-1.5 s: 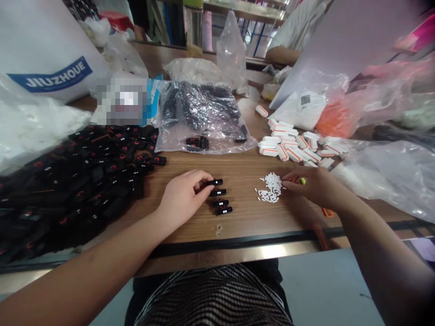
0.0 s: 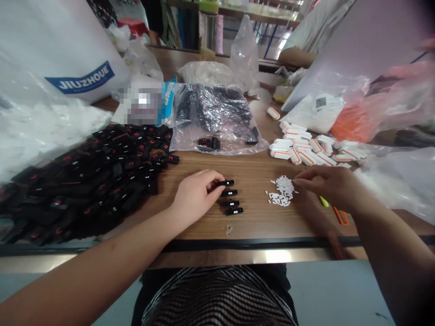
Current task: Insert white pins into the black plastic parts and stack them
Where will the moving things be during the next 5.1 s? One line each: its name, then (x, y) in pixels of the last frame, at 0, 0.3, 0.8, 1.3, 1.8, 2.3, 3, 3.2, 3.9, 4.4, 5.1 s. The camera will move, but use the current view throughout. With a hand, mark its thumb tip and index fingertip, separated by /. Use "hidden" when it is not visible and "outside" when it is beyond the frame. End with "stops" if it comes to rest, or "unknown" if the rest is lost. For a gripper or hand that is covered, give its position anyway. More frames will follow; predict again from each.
black plastic part: hidden hidden hidden hidden (210, 143) (211, 143) (226, 153) (225, 167) (220, 172) stops
small white pin: (294, 181) (234, 182) hidden hidden hidden hidden hidden hidden hidden hidden hidden
left hand: (221, 187)/(222, 184) (220, 188)/(223, 185) (220, 188)/(223, 185) (221, 188)/(223, 185) (217, 192)/(223, 188) (211, 192)/(223, 184) (213, 174)/(215, 172) (214, 176)/(217, 166) (220, 176)/(221, 173) stops
right hand: (293, 181)/(296, 185) (240, 182)/(239, 185) (228, 182)/(231, 186) (232, 185)/(230, 189) (217, 143)/(211, 144) (219, 147)/(210, 148) (226, 157)/(224, 155) (230, 168)/(225, 167) (264, 168)/(260, 170) (291, 183)/(288, 186) (293, 185)/(291, 187)

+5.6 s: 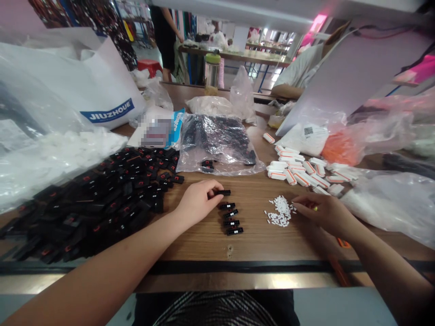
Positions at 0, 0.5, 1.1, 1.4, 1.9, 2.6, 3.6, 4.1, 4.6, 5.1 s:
small white pin: hidden hidden hidden (295, 200) (235, 192) hidden (226, 194) stops
right hand: (294, 204)/(291, 205) (298, 200)/(292, 198) (298, 200)/(298, 204) (296, 200)/(297, 203) (238, 190)/(239, 194) (227, 192)/(229, 194) (268, 189)/(264, 192) (299, 206)/(299, 210) (300, 207)/(300, 210) (304, 208)/(303, 210)

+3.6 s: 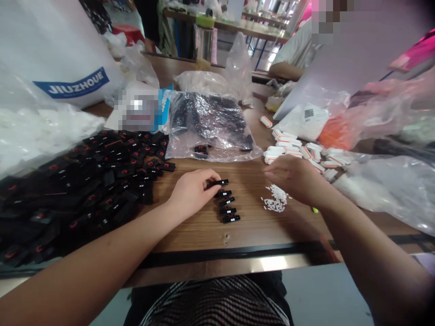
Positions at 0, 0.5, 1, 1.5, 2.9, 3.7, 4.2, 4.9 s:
black plastic part: hidden hidden hidden hidden hidden hidden (208, 145) (214, 170)
small white pin: hidden hidden hidden (295, 194) hidden (222, 183) hidden hidden
left hand: (217, 187)/(218, 184) (217, 187)/(218, 184) (217, 187)/(218, 184) (217, 187)/(218, 184) (217, 189)/(219, 186) (217, 188)/(219, 185) (217, 187)/(219, 185) (215, 177)/(216, 167)
right hand: (266, 175)/(262, 178) (296, 192)/(295, 195) (297, 193)/(296, 196) (300, 194)/(299, 196) (223, 182)/(224, 185) (225, 177)/(219, 181) (216, 144)/(208, 142) (218, 174)/(218, 171)

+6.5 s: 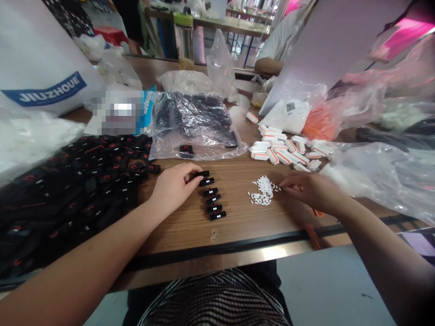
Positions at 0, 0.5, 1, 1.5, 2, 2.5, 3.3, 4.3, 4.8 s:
small white pin: hidden hidden hidden (275, 180) (216, 173) hidden hidden hidden (205, 174)
right hand: (285, 187)/(280, 190) (281, 180)/(278, 179) (280, 177)/(283, 184) (277, 180)/(277, 182) (222, 170)/(224, 174) (206, 172)/(207, 175) (207, 172)/(209, 175) (208, 172)/(204, 177) (259, 167)/(260, 172)

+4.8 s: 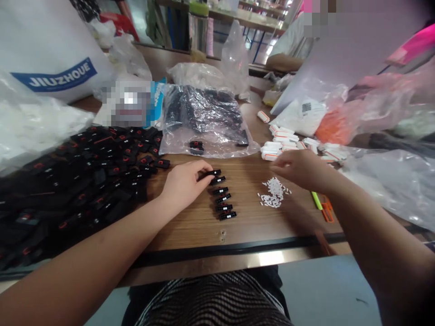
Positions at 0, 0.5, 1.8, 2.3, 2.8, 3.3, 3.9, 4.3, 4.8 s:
black plastic part: (196, 145) (196, 145) (196, 145) (196, 145) (196, 145) (196, 145) (196, 145) (196, 143) (210, 139)

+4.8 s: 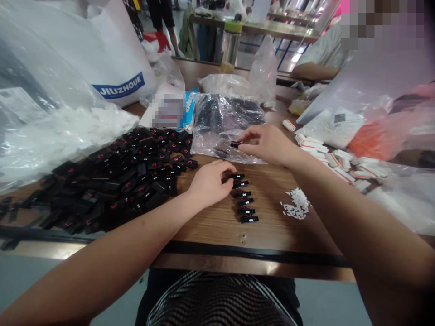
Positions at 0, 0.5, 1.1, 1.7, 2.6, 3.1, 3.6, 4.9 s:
black plastic part: (237, 144) (260, 240) (249, 244) (248, 241) (244, 241) (244, 241) (244, 242) (248, 240)
small white pin: hidden hidden hidden (312, 203) (251, 241) stops
left hand: (230, 180)/(235, 175) (254, 238)/(256, 236) (245, 246)/(252, 242) stops
right hand: (240, 150)/(239, 146) (267, 247)/(263, 244) (320, 204)/(314, 204) (312, 206)/(313, 210) (258, 242)/(258, 245) (259, 246)/(253, 244) (269, 245)/(260, 241) (319, 210)/(313, 207)

